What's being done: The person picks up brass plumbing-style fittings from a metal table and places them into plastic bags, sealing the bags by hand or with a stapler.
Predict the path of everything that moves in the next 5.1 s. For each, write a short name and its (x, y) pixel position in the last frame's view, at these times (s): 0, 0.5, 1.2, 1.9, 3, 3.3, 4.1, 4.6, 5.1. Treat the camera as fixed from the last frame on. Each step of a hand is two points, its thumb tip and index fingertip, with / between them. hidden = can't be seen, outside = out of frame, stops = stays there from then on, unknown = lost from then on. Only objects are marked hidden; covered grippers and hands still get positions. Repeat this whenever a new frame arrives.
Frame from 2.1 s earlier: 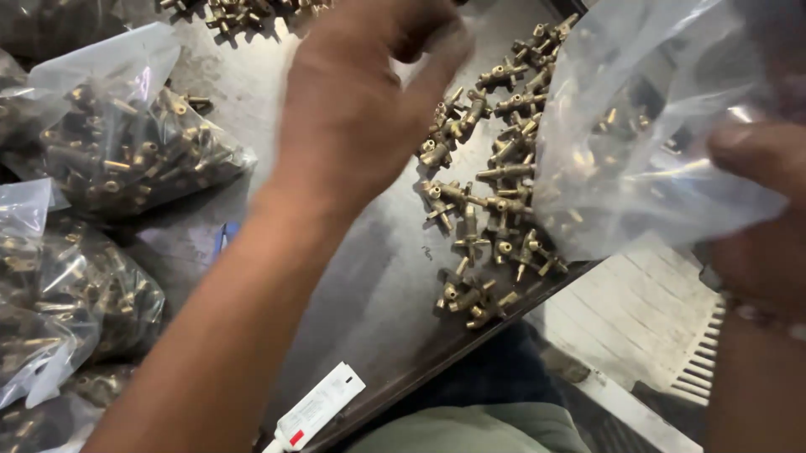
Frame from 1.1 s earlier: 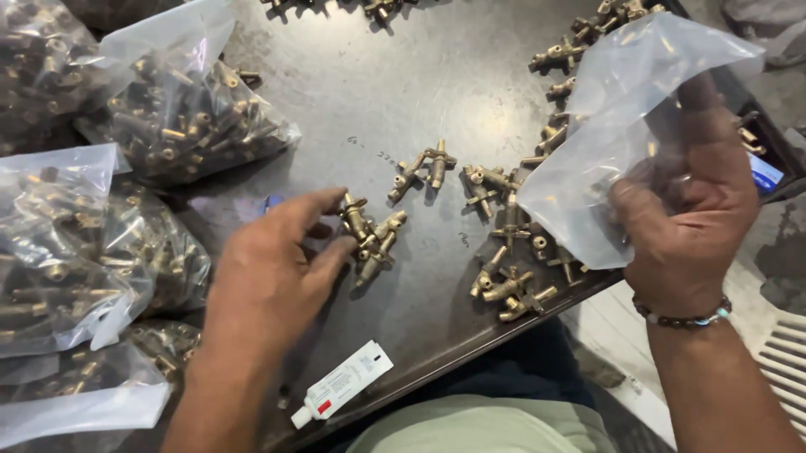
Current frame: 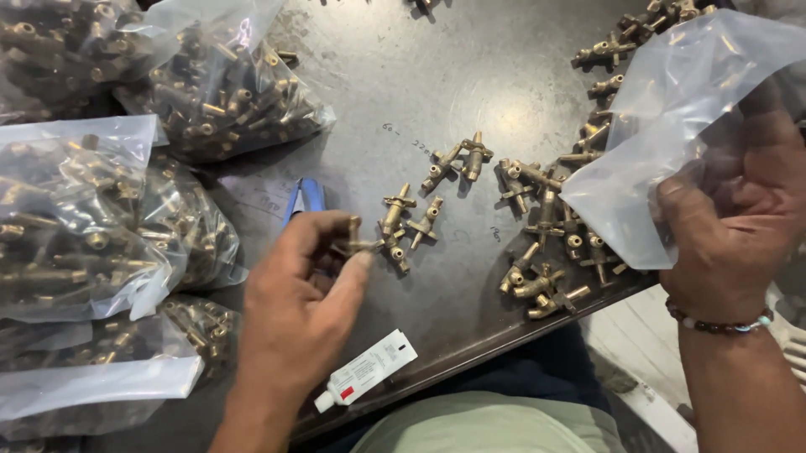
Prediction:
clear plastic bag: (661, 145) (665, 142) (655, 143) (648, 151) (692, 145) (666, 144) (676, 147) (672, 143) hidden
handful of brass fittings: (390, 233) (427, 214) (426, 222) (400, 264) hidden hidden hidden hidden hidden
handful of brass fittings: (525, 189) (525, 189) (525, 189) (525, 189) (525, 189) (477, 199) (430, 183) (449, 186) (795, 64)
left hand: (364, 260)/(352, 229) (460, 224)/(439, 148) (437, 217)/(425, 201) (431, 277)/(406, 246) (546, 221)/(544, 145) (489, 208)/(488, 176) (413, 225)/(404, 198) (471, 208)/(452, 177) (685, 129)/(652, 88)
right hand: (663, 179)/(732, 95) (663, 179)/(733, 89) (686, 174)/(769, 47) (667, 179)/(735, 38) (784, 136)/outside (727, 148)/(796, 61) (734, 150)/(799, 53) (724, 152)/(784, 68) outside/(794, 75)

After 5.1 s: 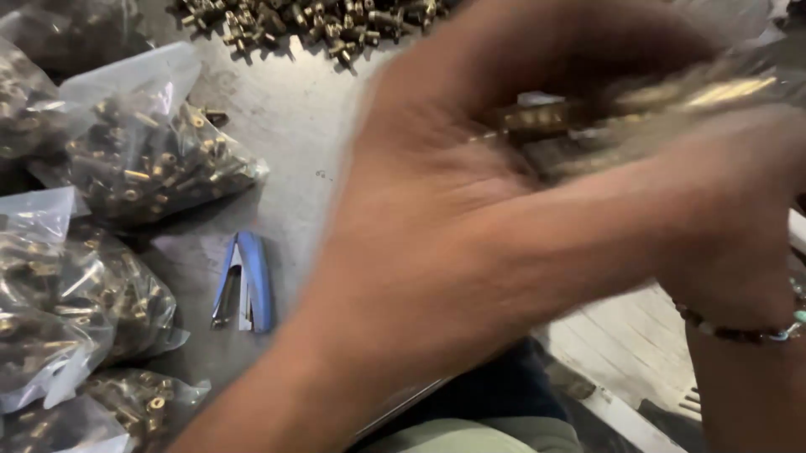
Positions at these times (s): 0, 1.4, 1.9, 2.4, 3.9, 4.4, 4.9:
clear plastic bag: hidden (657, 126) (607, 121) (596, 122) (605, 125) (622, 120) (646, 112)
handful of brass fittings: hidden (541, 293) (421, 294) (412, 288) (424, 291) (609, 188) hidden
left hand: (558, 173)/(534, 134) (524, 314)/(544, 264) (396, 256)/(406, 220) (365, 249)/(371, 212) (443, 318)/(432, 282) (611, 266)/(578, 157) (567, 177)/(556, 154)
right hand: (694, 142)/(680, 93) (771, 147)/outside (638, 175)/(716, 82) (639, 164)/(686, 86) (637, 167)/(692, 84) (612, 181)/(697, 41) (709, 156)/outside

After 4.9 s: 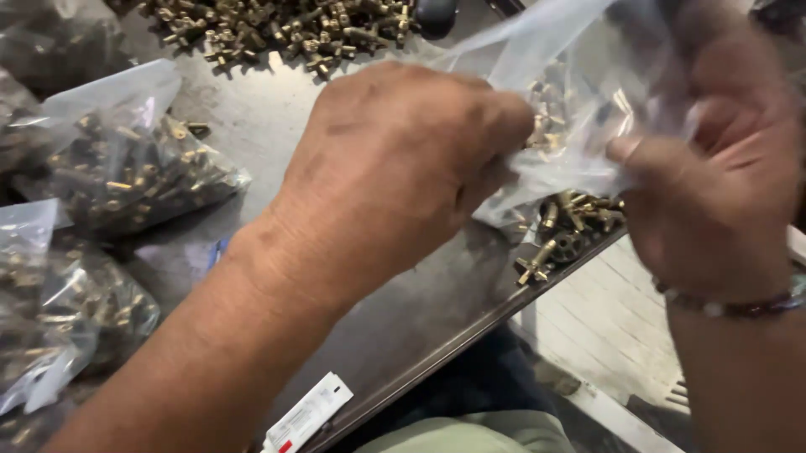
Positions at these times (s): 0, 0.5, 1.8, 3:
clear plastic bag: (567, 107) (354, 85) (346, 141) (276, 137)
handful of brass fittings: hidden (492, 161) (492, 161) (502, 137)
small silver metal plate: hidden (524, 213) (524, 213) (514, 197)
left hand: (503, 167)/(492, 147) (321, 46)/(288, 47) (277, 11)/(275, 8) (496, 155)/(491, 129)
right hand: (614, 140)/outside outside (437, 84)/(366, 90) (525, 189)/(553, 141)

